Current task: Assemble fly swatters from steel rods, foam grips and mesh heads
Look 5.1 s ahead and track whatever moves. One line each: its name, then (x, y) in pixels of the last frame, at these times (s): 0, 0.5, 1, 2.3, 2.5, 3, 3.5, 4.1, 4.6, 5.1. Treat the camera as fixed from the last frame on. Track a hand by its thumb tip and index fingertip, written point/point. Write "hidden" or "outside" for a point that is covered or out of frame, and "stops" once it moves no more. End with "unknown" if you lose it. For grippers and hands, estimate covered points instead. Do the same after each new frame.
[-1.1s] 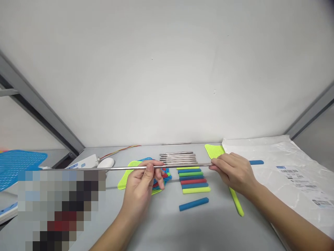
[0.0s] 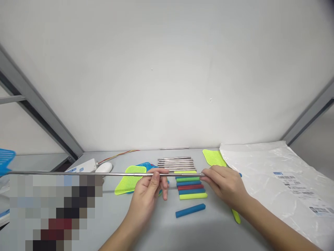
blue telescopic fly swatter: (112, 174) (106, 170) (111, 175) (98, 164) (100, 161) (105, 176) (100, 172) (104, 173) (118, 148) (120, 156)
left hand: (157, 171)/(167, 172) (140, 164)/(151, 165) (153, 169)/(161, 168) (115, 158)/(121, 166) (106, 156)/(116, 159) (159, 172)/(163, 172) (158, 170)/(161, 171) (186, 178)/(187, 179) (189, 165)/(190, 162) (168, 156)/(176, 166)
right hand: (205, 176)/(205, 177) (216, 166)/(221, 169) (214, 168)/(215, 166) (216, 160)/(215, 157) (216, 161)/(216, 160) (208, 171)/(207, 170) (208, 174)/(207, 172) (200, 182)/(199, 181) (209, 172)/(208, 169) (209, 173)/(208, 170)

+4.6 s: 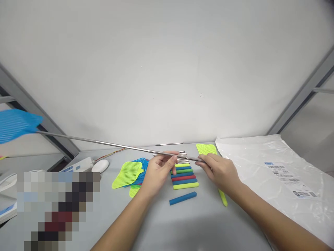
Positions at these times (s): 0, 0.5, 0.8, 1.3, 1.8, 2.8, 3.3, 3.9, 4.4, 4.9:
blue telescopic fly swatter: (110, 144) (113, 152) (109, 153) (106, 160) (108, 159) (115, 156) (118, 161) (122, 168) (126, 166) (147, 162)
left hand: (179, 157)/(181, 155) (159, 150)/(168, 159) (163, 150)/(157, 168) (171, 155)/(166, 170) (173, 155)/(169, 171) (147, 147)/(148, 164) (154, 152)/(157, 167) (176, 163)/(181, 179) (157, 155)/(161, 171) (124, 148)/(121, 157)
right hand: (199, 163)/(199, 161) (199, 164)/(199, 162) (200, 165)/(200, 162) (199, 168)/(199, 165) (199, 168)/(198, 167) (202, 163)/(201, 161) (201, 166)/(200, 165) (193, 177)/(192, 173) (194, 174)/(194, 170) (196, 169)/(197, 168)

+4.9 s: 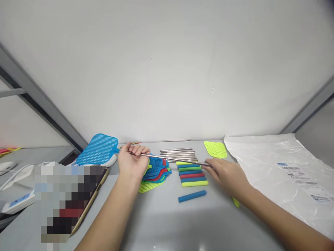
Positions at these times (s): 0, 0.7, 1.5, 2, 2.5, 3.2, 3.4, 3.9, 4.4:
blue telescopic fly swatter: (156, 157) (163, 162) (171, 155) (174, 158) (175, 160) (183, 165) (172, 159) (179, 155) (188, 130)
left hand: (133, 143)/(130, 151) (139, 145)/(139, 157) (137, 146)/(150, 146) (145, 147)/(158, 145) (149, 150)/(163, 152) (173, 157)/(189, 159) (160, 150)/(174, 152) (178, 151)/(190, 151) (219, 191)/(226, 190)
right hand: (206, 166)/(207, 165) (203, 171)/(204, 169) (207, 166)/(207, 165) (208, 167)/(208, 165) (209, 169)/(208, 165) (203, 175)/(200, 172) (204, 173)/(200, 173) (203, 173)/(200, 173) (210, 148)/(211, 150)

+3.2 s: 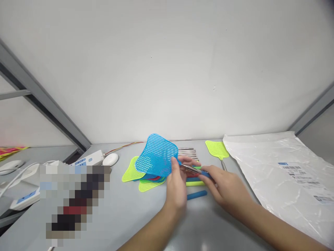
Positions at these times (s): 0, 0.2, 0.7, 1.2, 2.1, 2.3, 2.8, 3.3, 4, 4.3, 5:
blue telescopic fly swatter: (183, 165) (172, 160) (178, 157) (189, 129) (240, 168) (231, 168) (218, 164) stops
steel rod: (177, 140) (177, 140) (177, 140) (177, 140) (177, 140) (177, 140) (177, 140) (177, 140) (179, 138) (179, 139) (200, 163)
left hand: (173, 157)/(189, 160) (160, 151)/(174, 152) (177, 151)/(190, 151) (219, 192)/(226, 191) (233, 210)/(235, 197) (203, 206)/(204, 203) (183, 206)/(177, 204) (161, 160)/(160, 163) (167, 142)/(166, 142) (164, 147)/(165, 143) (177, 192)/(185, 174)
right hand: (203, 176)/(200, 173) (204, 174)/(200, 174) (202, 174)/(200, 173) (210, 149)/(211, 151) (247, 185)/(248, 190) (240, 183)/(239, 184) (199, 159)/(198, 161) (191, 143)/(192, 144) (192, 143)/(189, 139) (196, 138)/(197, 139) (209, 164)/(205, 163)

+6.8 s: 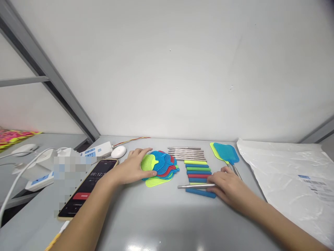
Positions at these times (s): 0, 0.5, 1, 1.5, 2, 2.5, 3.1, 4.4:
steel rod: (204, 186) (213, 168) (209, 176) (210, 180) (202, 215) (202, 205) (203, 192) (210, 181)
lime green foam grip: (208, 175) (213, 166) (209, 172) (210, 175) (201, 204) (202, 195) (204, 184) (212, 173)
lime green mesh head: (147, 163) (147, 163) (147, 163) (147, 163) (147, 163) (147, 163) (145, 165) (176, 201)
blue foam grip: (201, 192) (201, 192) (205, 186) (206, 190) stops
left hand: (156, 171)/(153, 150) (184, 192)/(173, 173) (204, 189)/(196, 176) (195, 183)/(185, 170) (162, 147)/(159, 148) (155, 178)/(154, 150) (152, 177)/(152, 152) (184, 236)/(188, 186)
right hand: (210, 187)/(209, 186) (221, 172)/(217, 170) (218, 178)/(214, 175) (220, 181)/(214, 177) (212, 208)/(205, 203) (212, 201)/(208, 195) (214, 188)/(211, 185) (222, 180)/(218, 174)

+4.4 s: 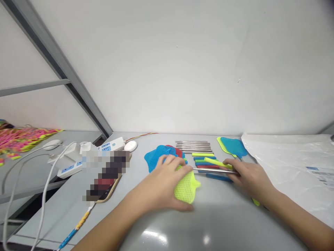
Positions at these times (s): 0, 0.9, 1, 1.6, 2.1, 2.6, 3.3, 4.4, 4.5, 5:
steel rod: (217, 171) (212, 176) (206, 179) (234, 155) (233, 157) (219, 155) (216, 158) (199, 177) (201, 180) (197, 177)
lime green foam grip: (219, 164) (216, 166) (211, 169) (197, 185) (196, 183) (193, 182) (192, 175) (174, 175) (177, 179) (178, 177)
lime green mesh head: (185, 186) (191, 204) stops
left hand: (195, 214)/(197, 173) (204, 191)/(200, 167) (198, 181)/(199, 162) (198, 178)/(200, 182) (203, 187)/(204, 187) (200, 183)/(202, 185) (194, 179)/(204, 167) (156, 142)/(180, 156) (158, 143)/(183, 158) (154, 144)/(179, 157)
right hand: (229, 170)/(225, 165) (223, 172)/(219, 168) (219, 175)/(215, 171) (220, 168)/(211, 179) (211, 168)/(215, 172) (199, 173)/(203, 173) (229, 149)/(231, 133) (199, 182)/(204, 187) (198, 184)/(204, 189) (200, 182)/(201, 185)

